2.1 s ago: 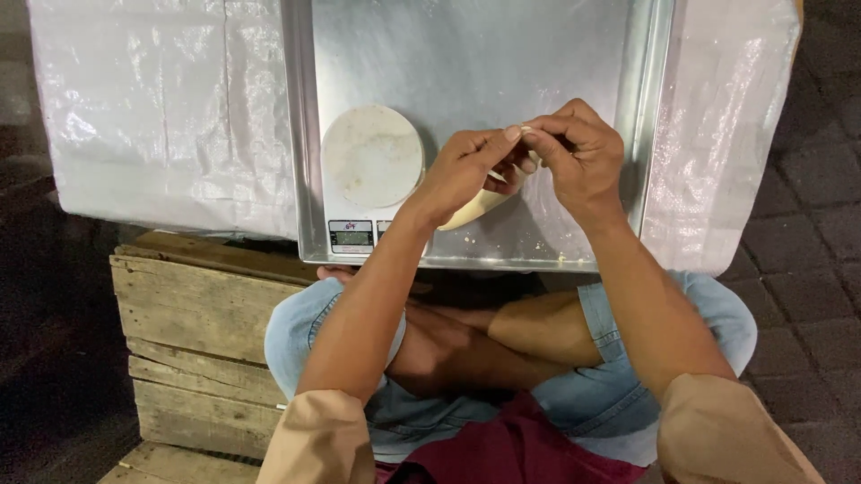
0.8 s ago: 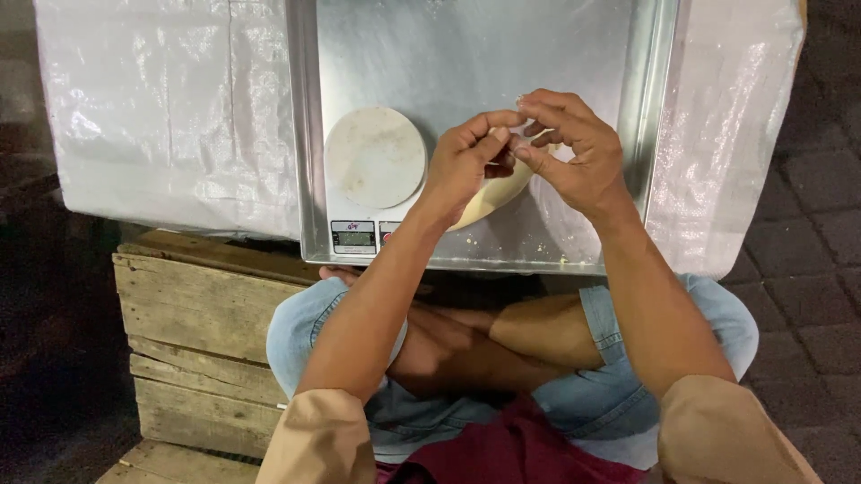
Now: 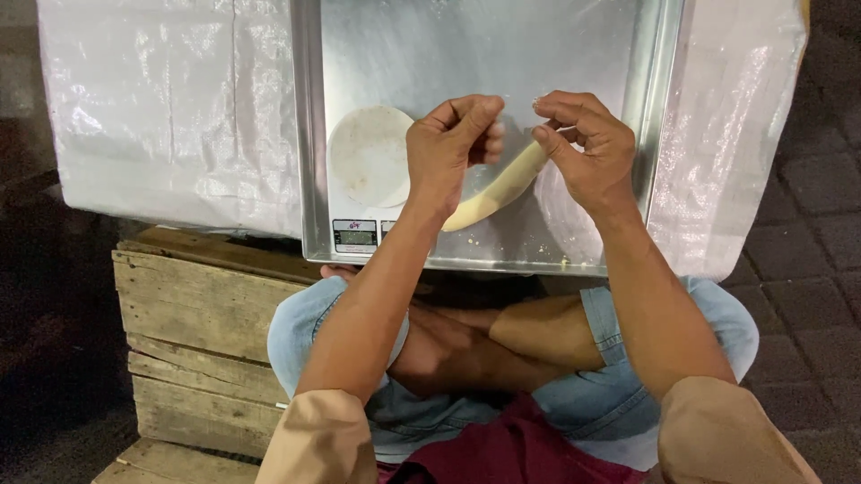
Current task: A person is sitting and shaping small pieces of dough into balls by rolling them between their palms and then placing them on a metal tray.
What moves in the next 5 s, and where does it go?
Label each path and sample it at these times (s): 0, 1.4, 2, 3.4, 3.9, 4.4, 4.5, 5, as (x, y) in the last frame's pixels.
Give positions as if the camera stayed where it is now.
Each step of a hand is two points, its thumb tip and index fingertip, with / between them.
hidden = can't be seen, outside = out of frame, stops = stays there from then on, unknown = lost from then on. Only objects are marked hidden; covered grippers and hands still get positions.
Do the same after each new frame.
small pale dough piece: hidden hidden (463, 102) hidden (525, 167) (513, 130) (510, 122) (504, 114)
left hand: (494, 100)/(495, 105) (472, 98)/(484, 86) (475, 103)/(472, 77) (519, 169)/(543, 144) (528, 157)/(552, 149) (530, 133)/(524, 116) (524, 131)/(518, 108) (517, 118)/(518, 100)
right hand: (536, 129)/(538, 109) (535, 129)/(532, 115) (533, 130)/(532, 116) (540, 205)/(561, 113) (667, 135)/(673, 55) (591, 104)/(576, 96) (590, 103)/(575, 97) (582, 105)/(569, 102)

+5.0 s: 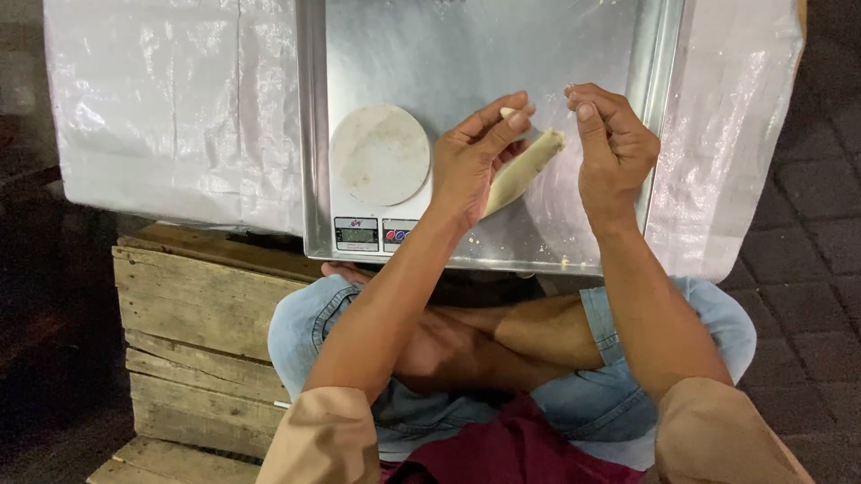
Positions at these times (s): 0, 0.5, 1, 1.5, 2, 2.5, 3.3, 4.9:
small pale dough piece: (507, 113) (497, 106) (515, 132) (509, 141) (525, 138) (526, 129) hidden hidden
left hand: (520, 117)/(521, 99) (512, 108)/(517, 93) (525, 130)/(519, 94) (515, 148)/(511, 91) (517, 135)/(529, 106) (521, 133)/(525, 88) (516, 116)/(521, 117) (406, 63)/(423, 53)
right hand: (585, 104)/(571, 101) (579, 106)/(565, 103) (521, 150)/(521, 117) (518, 153)/(513, 132) (523, 141)/(530, 125) (524, 140)/(532, 114) (524, 131)/(532, 113) unknown

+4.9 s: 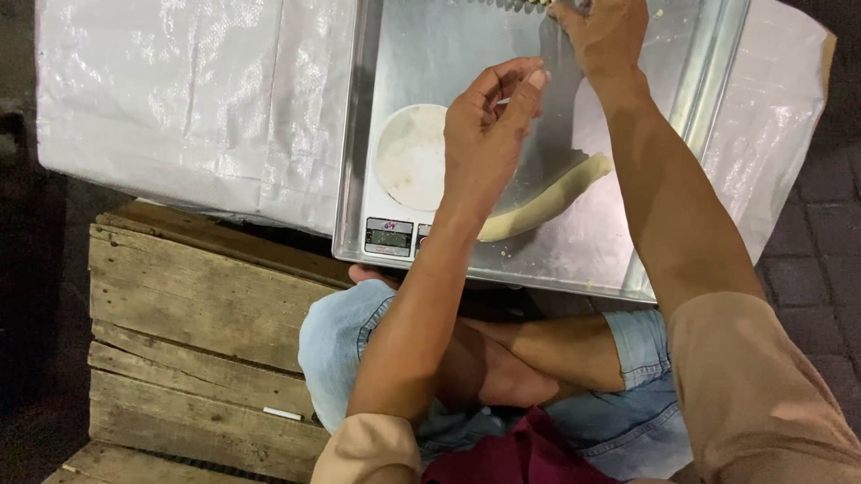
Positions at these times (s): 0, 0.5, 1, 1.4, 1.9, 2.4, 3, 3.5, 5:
small pale dough piece: hidden hidden hidden (620, 165) (616, 155) (597, 152) (574, 148) (606, 161) (626, 155)
left hand: (537, 78)/(542, 68) (583, 188)/(579, 155) (578, 201)/(601, 162) (576, 195)/(596, 160) (614, 157)/(613, 139) (435, 139)/(441, 138) (575, 151)/(569, 150) (614, 152)/(600, 154) (630, 165)/(630, 142)

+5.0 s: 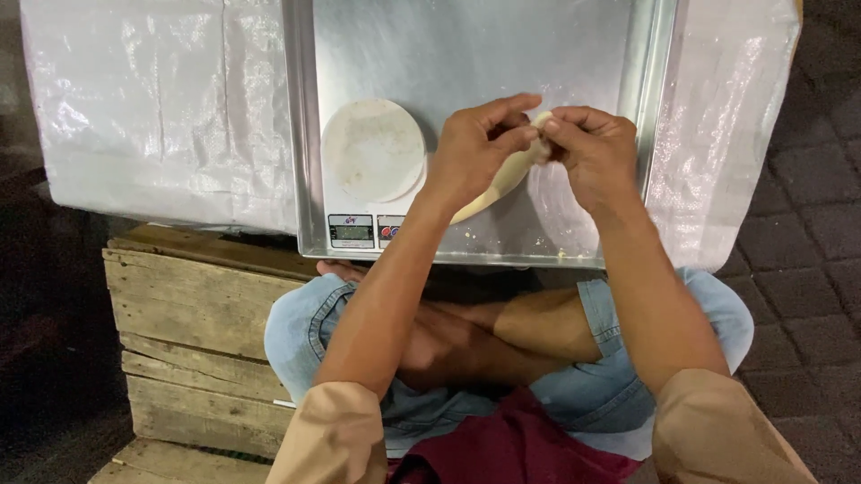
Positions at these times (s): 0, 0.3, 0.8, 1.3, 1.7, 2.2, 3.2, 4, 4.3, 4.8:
small pale dough piece: (542, 121) (540, 131) (538, 119) (512, 108) hidden hidden hidden hidden hidden hidden
left hand: (538, 131)/(539, 107) (543, 138)/(545, 118) (534, 125)/(541, 102) (524, 104)/(514, 130) (504, 102)/(529, 106) (542, 174)/(566, 138) (533, 148)/(563, 135) (535, 131)/(541, 115) (529, 144)/(559, 126) (511, 140)/(563, 130)
right hand: (542, 121)/(545, 121) (545, 126)/(550, 135) (540, 116)/(543, 120) (551, 97)/(545, 126) (541, 105)/(537, 129) (594, 116)/(559, 82) (601, 157)/(646, 58) (551, 161)/(583, 85) (590, 173)/(587, 95) (582, 168)/(588, 82)

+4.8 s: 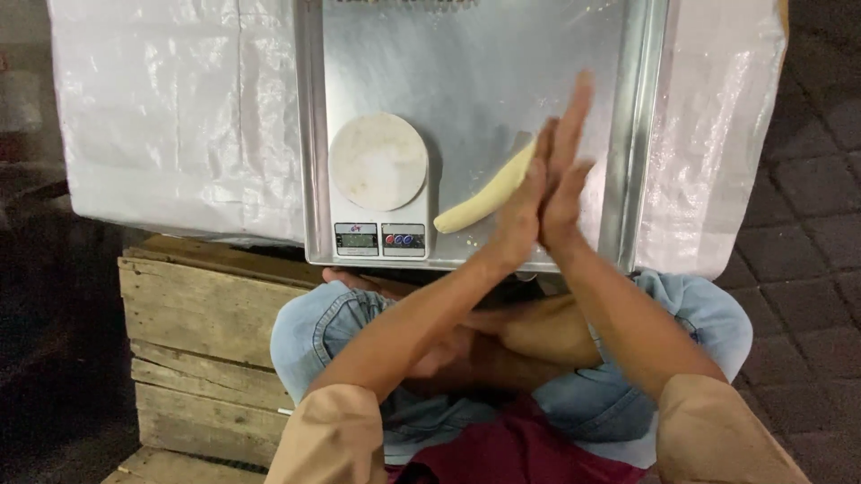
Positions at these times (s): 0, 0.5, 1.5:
left hand: (513, 148)/(563, 138) (483, 114)/(553, 110) (368, 82)/(403, 62)
right hand: (579, 171)/(584, 91) (594, 143)/(585, 75) outside

